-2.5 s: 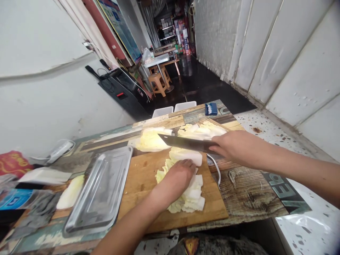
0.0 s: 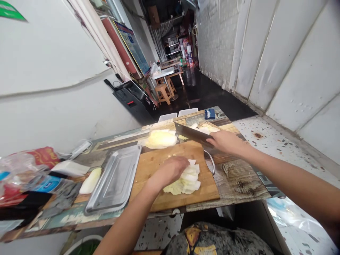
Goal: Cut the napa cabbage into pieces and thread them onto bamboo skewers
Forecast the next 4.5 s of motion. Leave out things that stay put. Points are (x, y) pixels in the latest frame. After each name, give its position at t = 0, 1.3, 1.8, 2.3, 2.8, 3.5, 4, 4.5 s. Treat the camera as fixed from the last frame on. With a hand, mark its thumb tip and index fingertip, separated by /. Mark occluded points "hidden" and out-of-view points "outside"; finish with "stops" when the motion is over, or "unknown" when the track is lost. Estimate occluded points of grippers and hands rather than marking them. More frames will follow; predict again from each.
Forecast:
dark steel cleaver: (193, 134) (198, 145) (198, 144) (205, 140) (184, 148) (181, 151) (182, 151) (197, 134)
napa cabbage leaf: hidden hidden (168, 138) (166, 139) (181, 156) (181, 158) stops
right hand: (208, 140)/(213, 141) (212, 153)/(216, 158) (213, 154)/(217, 158) (219, 151)/(222, 157) (203, 154)/(208, 156) (199, 152)/(204, 155) (200, 152)/(204, 153) (214, 139)/(220, 141)

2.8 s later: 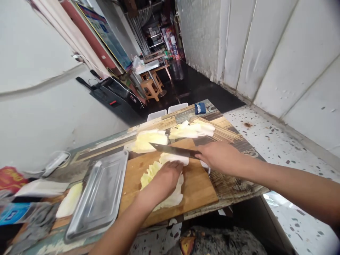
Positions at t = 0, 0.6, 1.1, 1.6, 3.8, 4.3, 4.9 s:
dark steel cleaver: (175, 150) (172, 153) (174, 153) (189, 133) (188, 126) (189, 132) (187, 131)
napa cabbage leaf: hidden hidden hidden (153, 140) (174, 163) (173, 162) hidden
napa cabbage leaf: hidden hidden hidden hidden (150, 141) (152, 138) (174, 152)
left hand: (175, 172)/(184, 165) (177, 172)/(184, 164) (177, 172)/(184, 168) (157, 151)/(159, 149) (169, 165)/(172, 164) (156, 148)/(156, 149) (174, 156)/(174, 157)
right hand: (197, 155)/(202, 156) (192, 153)/(198, 155) (193, 152)/(198, 152) (206, 136)/(213, 138) (202, 129)/(207, 129) (206, 135)/(212, 137) (206, 136)/(212, 139)

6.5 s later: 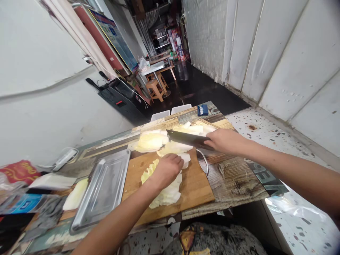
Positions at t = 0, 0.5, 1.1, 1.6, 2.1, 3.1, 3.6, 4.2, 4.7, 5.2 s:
dark steel cleaver: (188, 140) (175, 147) (172, 148) (172, 148) (172, 149) (174, 122) (195, 123) (186, 152) (194, 135) (190, 133)
napa cabbage leaf: (175, 149) (174, 156) (171, 158) (171, 158) (172, 158) (170, 162) hidden hidden hidden hidden
napa cabbage leaf: hidden hidden hidden hidden hidden (153, 141) (153, 141) (150, 143) (168, 157) (174, 150)
left hand: (179, 165)/(180, 165) (177, 164)/(180, 164) (174, 167)/(177, 166) (171, 165)/(173, 166) (171, 166)/(175, 165) (170, 165)/(169, 168) (192, 148)/(183, 148) (146, 149)/(147, 146) (171, 167)/(170, 169) (182, 159)/(182, 157)
right hand: (205, 141)/(210, 142) (193, 148)/(200, 149) (191, 149)/(197, 151) (190, 149)/(196, 150) (190, 150)/(195, 151) (194, 131)/(199, 134) (213, 130)/(216, 133) (203, 152)/(208, 152) (205, 138)/(214, 142) (206, 136)/(212, 138)

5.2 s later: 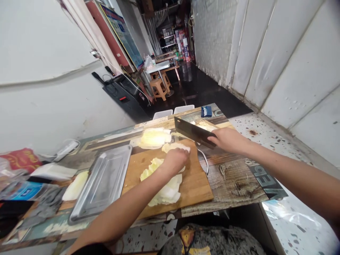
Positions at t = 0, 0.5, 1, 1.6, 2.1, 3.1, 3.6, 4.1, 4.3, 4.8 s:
dark steel cleaver: (193, 132) (176, 144) (173, 146) (174, 146) (175, 147) (191, 125) (193, 136) (186, 133) (182, 143) (179, 143)
napa cabbage leaf: (176, 149) (176, 154) (176, 155) (177, 155) (177, 155) (176, 157) (176, 157) hidden hidden hidden
napa cabbage leaf: hidden hidden hidden (156, 137) (156, 137) (157, 136) (166, 143) (175, 149) (178, 152) (179, 152)
left hand: (184, 158)/(184, 156) (176, 164)/(179, 161) (175, 163)/(181, 159) (175, 164)/(181, 161) (176, 164)/(180, 162) (151, 142)/(150, 143) unknown
right hand: (209, 137)/(214, 139) (194, 144)/(197, 145) (191, 145)/(195, 146) (192, 146)/(196, 145) (194, 147)/(198, 147) (206, 130)/(210, 133) (206, 137)/(212, 140) (203, 137)/(209, 140) (199, 145)/(204, 148) (194, 145)/(199, 147)

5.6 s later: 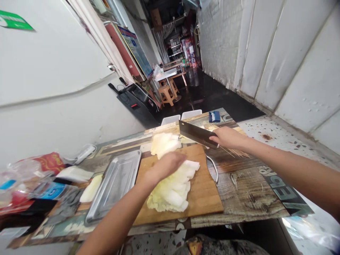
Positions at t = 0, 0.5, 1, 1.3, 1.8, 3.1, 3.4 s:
dark steel cleaver: (197, 134) (198, 148) (205, 133) (201, 132) (193, 147) hidden (197, 133)
napa cabbage leaf: (166, 144) (167, 142) (193, 148) (188, 162) (187, 156) (185, 164) (185, 164)
left hand: (182, 159)/(182, 162) (170, 150)/(167, 145) (189, 152)/(189, 153) (189, 161)/(189, 160) (188, 164)/(187, 166) (184, 167)/(186, 167) (175, 152)/(176, 150)
right hand: (210, 137)/(215, 138) (214, 148)/(219, 149) (217, 135)/(221, 135) (216, 135)/(221, 137) (211, 150)/(217, 151) unknown

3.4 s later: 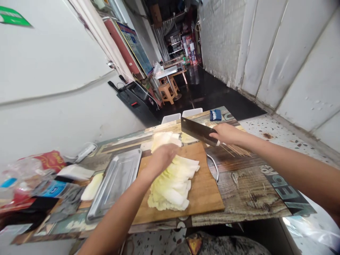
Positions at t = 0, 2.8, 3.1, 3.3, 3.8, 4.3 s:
dark steel cleaver: (198, 132) (199, 126) (198, 132) (200, 142) (205, 135) (201, 128)
napa cabbage leaf: hidden (170, 140) (170, 139) (168, 139) (177, 141) (188, 144)
left hand: (175, 151)/(177, 148) (170, 141)/(170, 144) (172, 145)/(170, 144) (169, 148)/(170, 145) unknown
right hand: (210, 134)/(215, 136) (213, 130)/(217, 134) (213, 136)/(218, 138) (216, 142)/(220, 143) (218, 136)/(224, 136) (216, 132)/(221, 135)

